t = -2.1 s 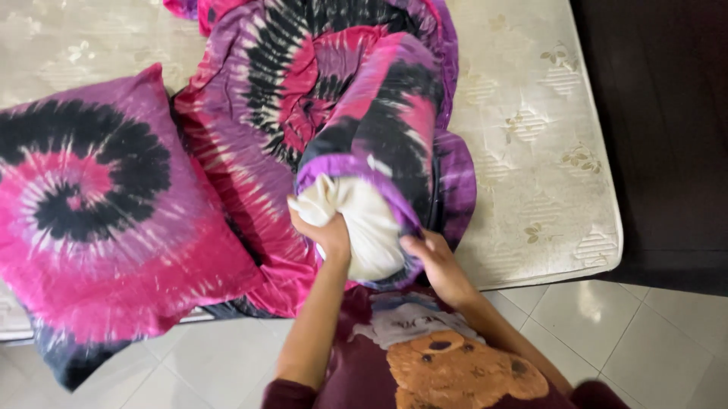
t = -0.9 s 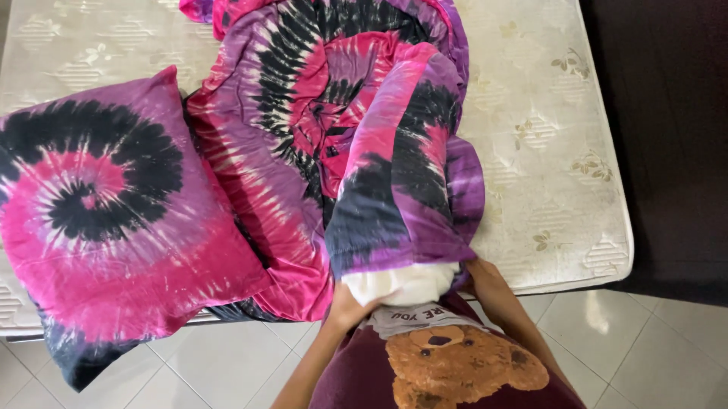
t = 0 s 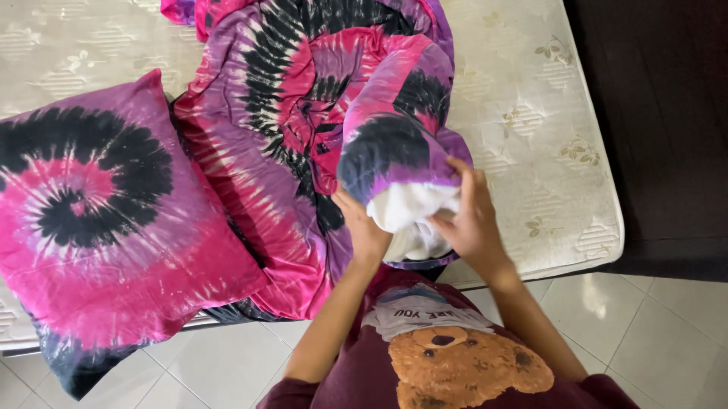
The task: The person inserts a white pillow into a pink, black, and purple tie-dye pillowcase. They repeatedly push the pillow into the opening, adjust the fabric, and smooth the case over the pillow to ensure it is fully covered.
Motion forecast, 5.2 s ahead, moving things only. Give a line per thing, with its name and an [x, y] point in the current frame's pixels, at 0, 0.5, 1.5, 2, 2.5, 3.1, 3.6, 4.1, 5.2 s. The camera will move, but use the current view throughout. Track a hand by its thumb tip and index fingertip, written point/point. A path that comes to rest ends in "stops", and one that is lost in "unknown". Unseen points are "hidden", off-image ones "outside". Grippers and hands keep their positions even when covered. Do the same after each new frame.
long tie-dye pillowcase: [398, 123] [403, 165] [396, 155] [403, 149] [399, 147] [413, 163] [414, 165] [421, 168] [410, 168]
white bolster pillow: [412, 216] [415, 284] [407, 280] [418, 274] [428, 264] [428, 301] [448, 307] [448, 316] [438, 311]
left hand: [398, 202]/[352, 177] [370, 299]/[351, 246] [351, 260]/[360, 258] [358, 251]/[364, 252] [400, 273]/[378, 231] [385, 292]/[380, 281] [398, 299]/[382, 297] [407, 307]/[395, 299] [406, 288]/[388, 241]
right hand: [417, 213]/[445, 164] [450, 264]/[447, 255] [437, 256]/[444, 256] [461, 254]/[466, 226] [439, 245]/[446, 269] [433, 196]/[429, 170] [415, 191]/[419, 184] [420, 182]/[423, 181] [461, 233]/[455, 234]

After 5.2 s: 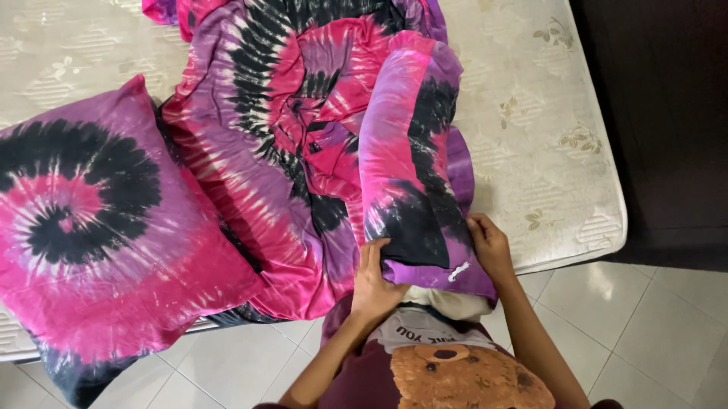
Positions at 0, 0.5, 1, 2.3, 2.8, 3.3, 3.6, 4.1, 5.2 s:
long tie-dye pillowcase: [409, 159] [414, 191] [416, 189] [392, 165] [388, 161] [428, 180] [412, 204] [413, 185] [415, 193]
white bolster pillow: [446, 303] hidden hidden hidden hidden hidden hidden hidden [292, 285]
left hand: [412, 283]/[392, 237] [341, 304]/[349, 285] unknown
right hand: [466, 222]/[460, 222] [401, 248]/[407, 265] [446, 189]/[453, 169] [432, 176]/[438, 156] [438, 142]/[436, 139] [449, 141]/[450, 134] [388, 198]/[392, 188] [465, 177]/[472, 171] [412, 212]/[412, 212]

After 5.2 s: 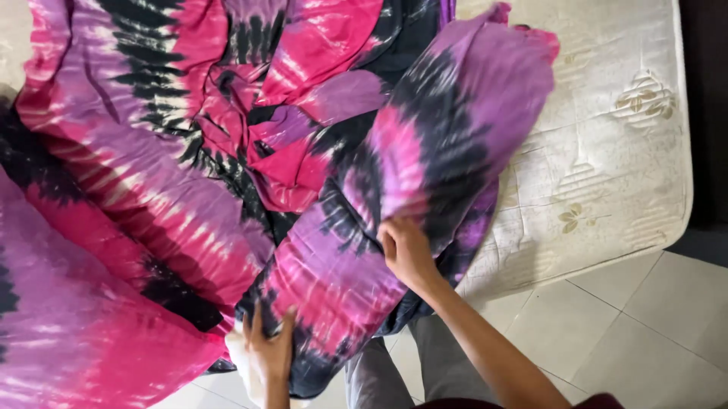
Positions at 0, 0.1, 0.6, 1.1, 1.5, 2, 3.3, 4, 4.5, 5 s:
long tie-dye pillowcase: [396, 199] [397, 203] [377, 212] [370, 211] [378, 215] [385, 215] [407, 175] [405, 173] [401, 189] [423, 172]
white bolster pillow: [242, 358] [237, 363] [216, 359] [211, 364] [226, 356] [254, 364] [303, 353] [322, 351] [310, 363] [272, 314]
left hand: [293, 312]/[257, 306] [295, 315]/[257, 305] [262, 345]/[254, 335] [236, 345]/[218, 354] [245, 352]/[279, 344] [290, 352]/[313, 349] [310, 339]/[293, 340] [307, 311]/[326, 307] [308, 338]/[309, 321] [305, 330]/[295, 312]
right hand: [391, 232]/[391, 237] [392, 243]/[388, 242] [309, 258]/[314, 265] [365, 242]/[373, 237] [322, 282]/[325, 284] [396, 281]/[396, 278] [317, 258]/[334, 252] [305, 270]/[313, 267] [325, 296]/[329, 291] [381, 229]/[389, 218]

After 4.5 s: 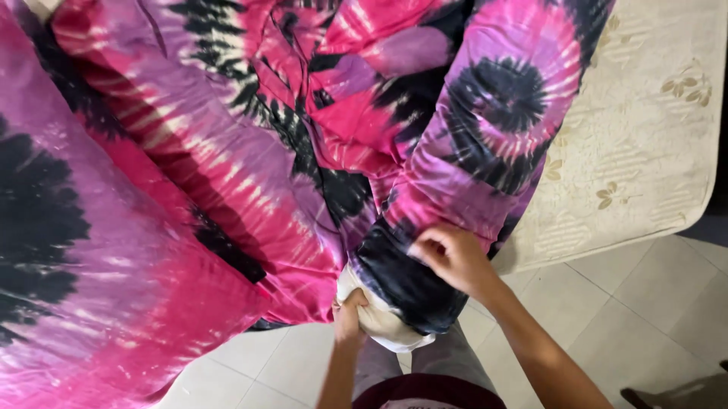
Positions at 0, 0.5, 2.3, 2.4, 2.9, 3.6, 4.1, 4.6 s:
long tie-dye pillowcase: [487, 142] [528, 119] [541, 144] [542, 134] [513, 161] [542, 171] [579, 149] [593, 173]
white bolster pillow: [378, 318] [349, 263] [359, 275] [356, 264] [328, 248] [369, 261] [464, 280] [422, 269]
left hand: [359, 298]/[358, 282] [372, 284]/[363, 266] [355, 259]/[348, 263] [344, 260]/[355, 256] [383, 281]/[380, 269] [428, 305]/[407, 277] [459, 270]/[458, 263] [458, 280]/[447, 294]
right hand: [416, 242]/[419, 238] [477, 177]/[487, 166] [366, 273]/[381, 248] [379, 266]/[390, 246] [355, 288]/[365, 291] [412, 313]/[412, 332] [549, 285]/[531, 279] [507, 320]/[508, 315]

